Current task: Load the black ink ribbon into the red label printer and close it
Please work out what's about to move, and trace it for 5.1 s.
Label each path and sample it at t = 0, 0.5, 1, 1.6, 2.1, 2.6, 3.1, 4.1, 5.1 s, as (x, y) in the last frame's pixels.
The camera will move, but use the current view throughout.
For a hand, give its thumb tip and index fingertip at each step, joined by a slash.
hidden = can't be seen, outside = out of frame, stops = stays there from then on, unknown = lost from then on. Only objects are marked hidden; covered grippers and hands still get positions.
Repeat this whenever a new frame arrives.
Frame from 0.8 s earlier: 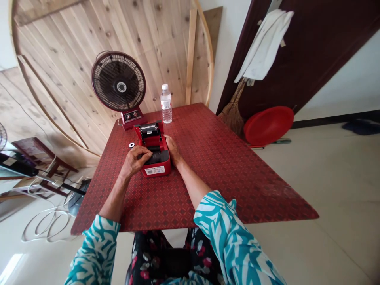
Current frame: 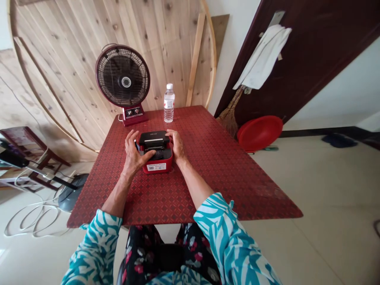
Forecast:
black ink ribbon roll: hidden hidden hidden hidden hidden hidden (155, 149) (156, 147) (121, 147)
left hand: (154, 150)/(140, 135) (139, 148)/(147, 150) (137, 148)/(137, 147) (141, 151)/(137, 147) (142, 151)/(139, 147) (143, 152)/(140, 147) (142, 152)/(139, 146) (154, 148)/(159, 148) (122, 146)/(118, 139)
right hand: (176, 132)/(165, 136) (174, 139)/(165, 142) (174, 141)/(168, 138) stops

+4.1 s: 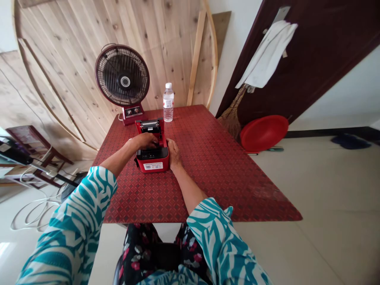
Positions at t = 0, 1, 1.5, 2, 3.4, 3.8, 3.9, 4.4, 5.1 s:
black ink ribbon roll: (153, 146) (118, 146) (121, 153) stops
black ink ribbon roll: (131, 143) (131, 143) (131, 143) hidden (151, 152) (150, 149) (149, 150) hidden hidden
left hand: (151, 148)/(156, 148) (120, 145)/(116, 139) (123, 145)/(124, 138) unknown

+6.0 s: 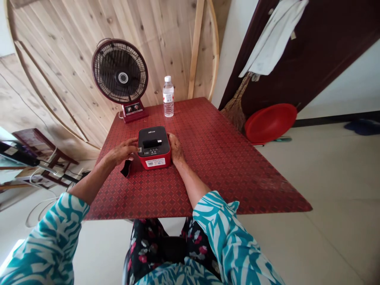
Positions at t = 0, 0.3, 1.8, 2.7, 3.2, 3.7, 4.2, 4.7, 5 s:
black ink ribbon roll: (126, 165) (126, 165) (126, 165) (126, 165) (126, 165) (125, 151) (124, 142) (155, 142) (155, 143)
black ink ribbon roll: hidden hidden hidden (131, 130) (134, 140) stops

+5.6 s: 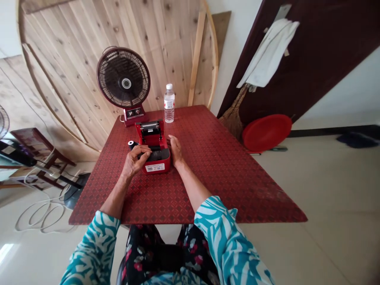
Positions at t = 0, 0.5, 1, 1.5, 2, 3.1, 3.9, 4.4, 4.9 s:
left hand: (150, 153)/(152, 154) (148, 153)/(147, 152) (139, 150)/(146, 150) (118, 146)/(120, 141) (129, 147)/(128, 144) (141, 156)/(141, 150) (140, 155)/(138, 150) (153, 148)/(157, 144) (152, 142)/(155, 138)
right hand: (172, 135)/(167, 134) (172, 126)/(162, 130) (173, 139)/(164, 142) (175, 140)/(168, 138) (173, 141)/(166, 140) (172, 142)/(165, 143) stops

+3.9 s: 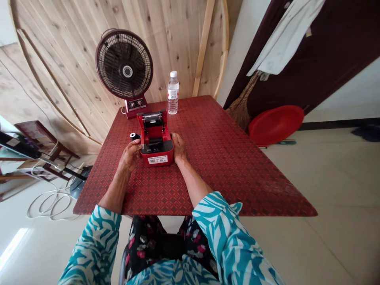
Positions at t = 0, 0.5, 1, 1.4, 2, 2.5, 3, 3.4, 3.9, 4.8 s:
black ink ribbon roll: (156, 142) (155, 139) (156, 139) (156, 128) (127, 148) stops
black ink ribbon roll: (135, 137) (135, 137) (135, 137) (135, 137) (135, 137) (135, 139) (123, 129) (154, 130) (155, 139) (152, 141)
left hand: (141, 147)/(139, 142) (154, 141)/(159, 136) (154, 134)/(157, 130) (150, 135)/(155, 125) (129, 151)/(123, 145) (132, 142)/(133, 140) (119, 130)/(118, 127) (152, 136)/(154, 129) (152, 140)/(158, 141) (153, 145)/(154, 145)
right hand: (174, 134)/(166, 134) (173, 134)/(166, 134) (172, 134)/(165, 134) (172, 134)/(166, 134) (172, 134)/(167, 134) (172, 134)/(167, 134) (172, 134)/(166, 134) (171, 135)/(166, 134) (171, 135)/(165, 134) (169, 110)/(161, 113)

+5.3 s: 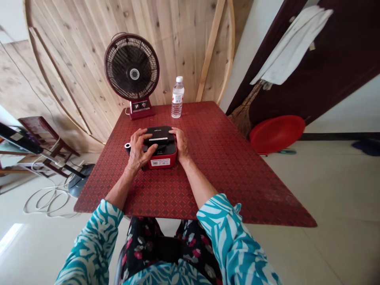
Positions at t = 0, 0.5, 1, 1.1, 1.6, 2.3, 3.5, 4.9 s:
left hand: (155, 145)/(152, 138) (144, 141)/(152, 145) (138, 142)/(138, 138) (141, 144)/(140, 138) (143, 146)/(140, 135) (145, 148)/(143, 129) (146, 149)/(147, 134) (147, 139)/(149, 131)

